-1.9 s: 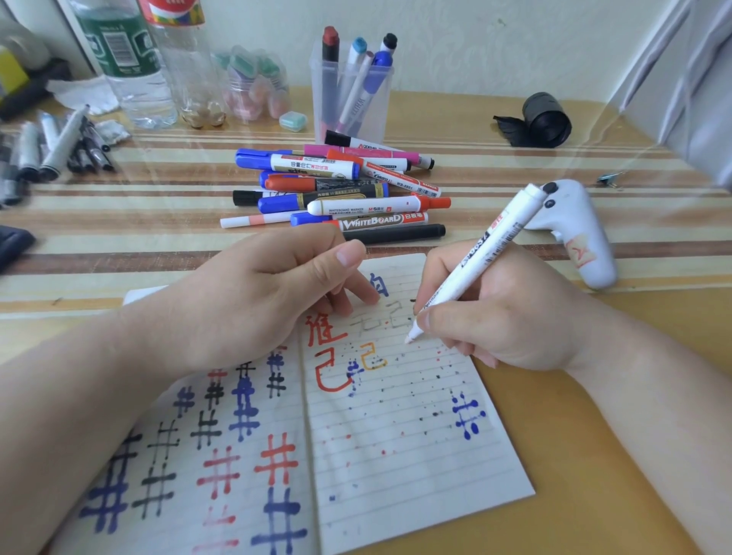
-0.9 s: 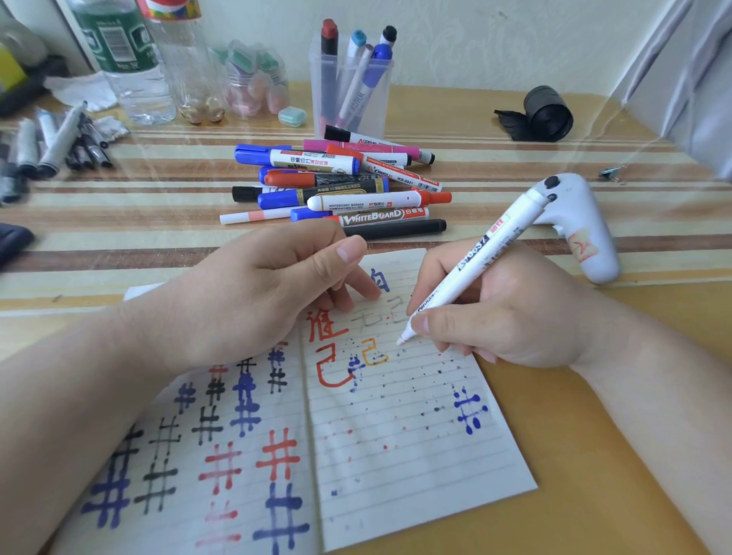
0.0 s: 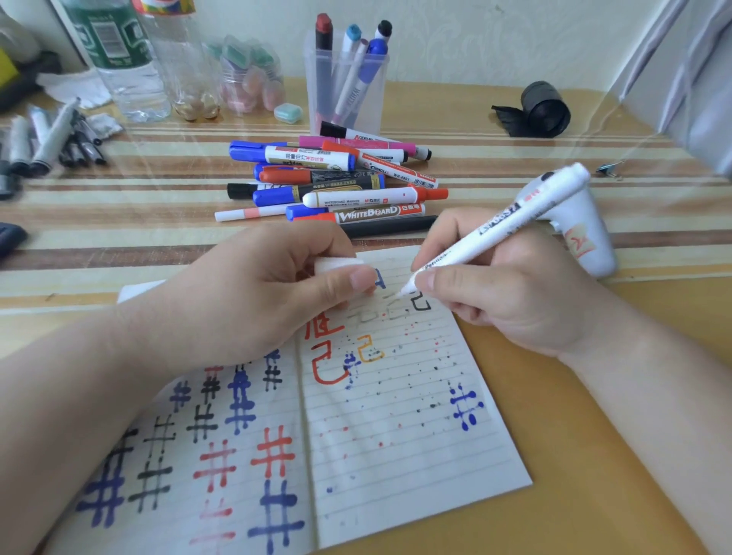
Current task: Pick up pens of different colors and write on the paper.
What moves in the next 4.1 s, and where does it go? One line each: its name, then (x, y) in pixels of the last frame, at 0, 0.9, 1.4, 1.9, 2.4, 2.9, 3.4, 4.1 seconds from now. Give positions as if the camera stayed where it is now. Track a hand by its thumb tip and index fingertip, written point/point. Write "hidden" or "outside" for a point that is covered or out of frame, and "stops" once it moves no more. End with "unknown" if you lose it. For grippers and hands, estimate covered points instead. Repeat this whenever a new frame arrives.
white paint marker: (494, 231) (471, 240) (400, 246) (398, 239) (407, 195) outside (340, 71) hidden
all-black marker: (387, 225) (387, 225) (387, 225) (387, 225) (387, 225) (387, 225) (387, 225) (365, 251)
left hand: (372, 267)/(368, 282) (373, 256)/(363, 264) (334, 203)/(330, 243) (320, 168)/(307, 225) (365, 268)/(347, 261) (301, 204)/(305, 225) (311, 216)/(312, 236) (334, 346)/(317, 341)
right hand: (422, 279)/(429, 279) (411, 258)/(413, 241) (424, 234)/(411, 237) (426, 235)/(417, 234) (404, 193)/(401, 191) outside (379, 35)/(369, 32) (374, 240)/(365, 242)

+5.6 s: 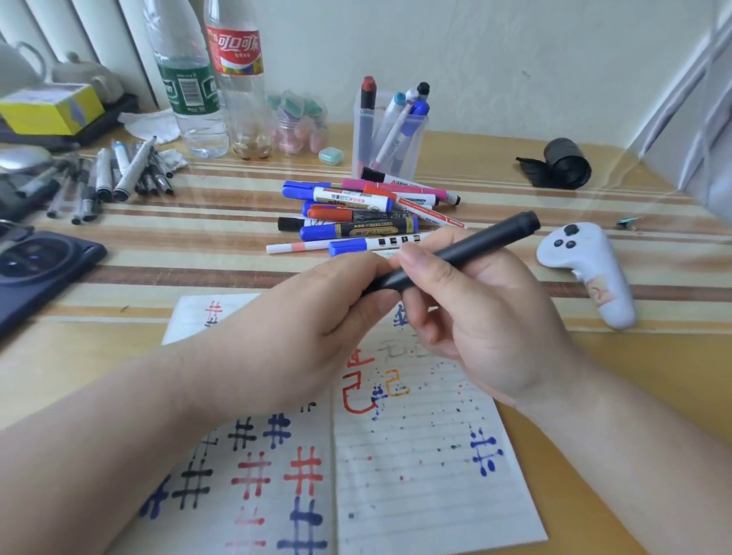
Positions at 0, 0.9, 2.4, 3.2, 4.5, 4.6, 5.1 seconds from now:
all-black marker: (457, 252) (608, 203) (497, 315) (498, 314) (493, 321) (494, 322) (501, 319)
left hand: (394, 288)/(400, 302) (395, 246)/(405, 271) (400, 251)/(439, 291) (405, 253)/(440, 291) (407, 257)/(441, 293) stops
right hand: (411, 249)/(401, 277) (552, 210)/(556, 222) (447, 346)/(451, 345) (446, 345)/(460, 347) (446, 359)/(452, 357) (445, 359)/(452, 359) (453, 357)/(458, 356)

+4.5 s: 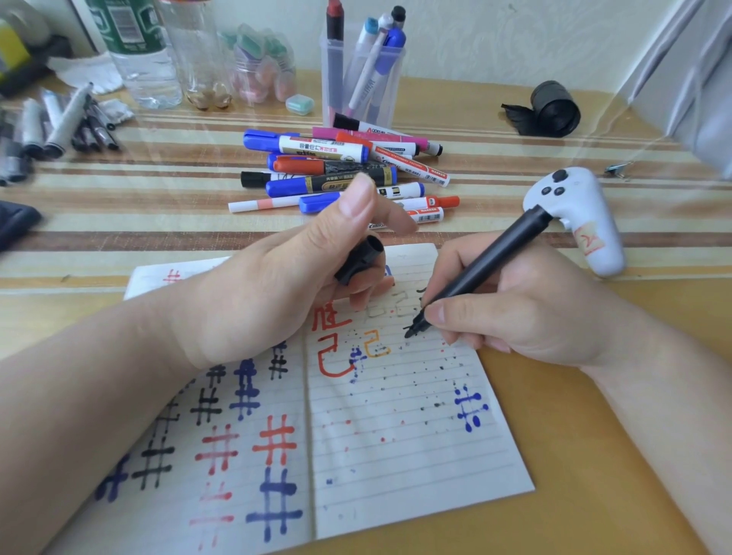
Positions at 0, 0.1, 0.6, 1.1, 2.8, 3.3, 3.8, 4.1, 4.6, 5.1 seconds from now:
all-black marker: (478, 270) (478, 272) (486, 268) (483, 284) (497, 233) (470, 243) (423, 223) (414, 253) (397, 241) (456, 175)
black marker cap: (359, 260) (359, 260) (360, 260) (362, 260) (374, 268) (359, 259) hidden hidden hidden hidden
left hand: (374, 186)/(421, 241) (374, 186)/(421, 241) (378, 181)/(422, 239) (375, 186)/(420, 239) (389, 283)/(409, 271) (385, 277)/(374, 251) (383, 219)/(367, 237) (363, 180)/(330, 235) (369, 178)/(334, 225) (392, 235)/(382, 238)
right hand: (428, 314)/(434, 312) (427, 314)/(434, 314) (436, 311)/(441, 310) (432, 327)/(435, 326) (463, 241)/(449, 243) (426, 256)/(420, 243) (463, 222)/(422, 202) (418, 263)/(414, 255) (416, 252)/(432, 248) (458, 172)/(468, 126)

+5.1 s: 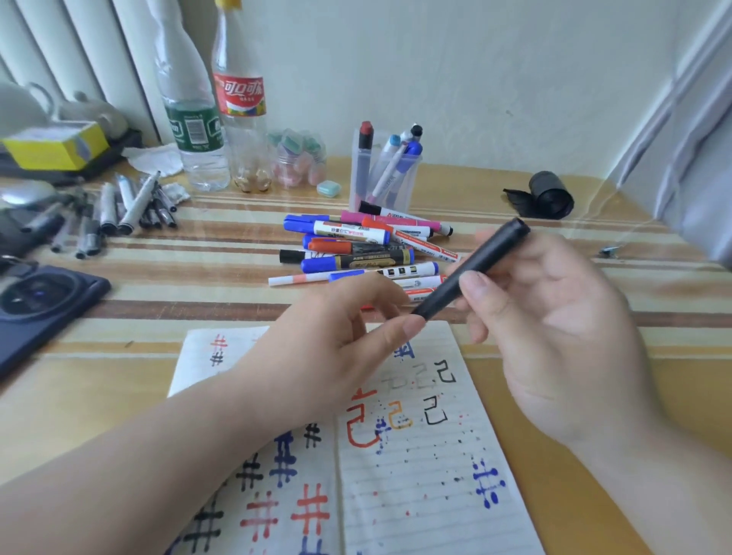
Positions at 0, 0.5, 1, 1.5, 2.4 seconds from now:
all-black marker: (469, 271) (412, 90) (358, 149) hidden hidden
red whiteboard marker: (414, 294) (414, 294) (414, 294) (405, 302) (456, 296)
left hand: (416, 321)/(407, 321) (422, 339)/(415, 302) (387, 305)/(383, 310) (361, 314)/(365, 324) (417, 320)/(436, 333)
right hand: (473, 278)/(479, 244) (436, 65)/(444, 27) (429, 118)/(424, 71) (408, 309)/(389, 297) (418, 299)/(421, 312)

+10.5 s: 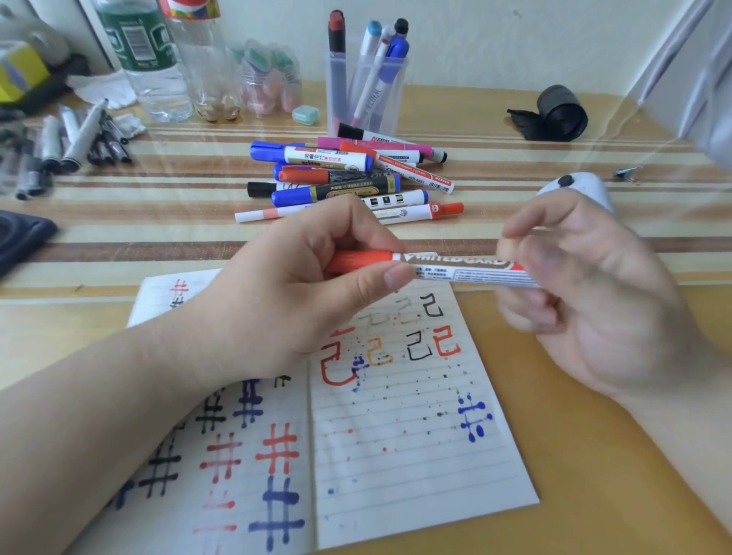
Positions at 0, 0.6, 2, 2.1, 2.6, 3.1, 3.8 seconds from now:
red whiteboard marker: (440, 267) (419, 300) outside (336, 54) hidden hidden hidden
red marker cap: (357, 261) (368, 281) hidden hidden hidden hidden hidden
slim white marker with red cap: (406, 213) (406, 213) (406, 213) (406, 213) (378, 221) (388, 213) (397, 200)
left hand: (407, 270)/(390, 268) (382, 215)/(368, 274) (314, 185)/(305, 197) (314, 185)/(307, 195) (327, 241)/(313, 225) (344, 252)/(282, 233) (348, 224)/(338, 212)
right hand: (528, 257)/(506, 244) (460, 291)/(444, 293) outside outside (383, 219)/(367, 216) (405, 209)/(388, 209) (366, 194)/(353, 203)

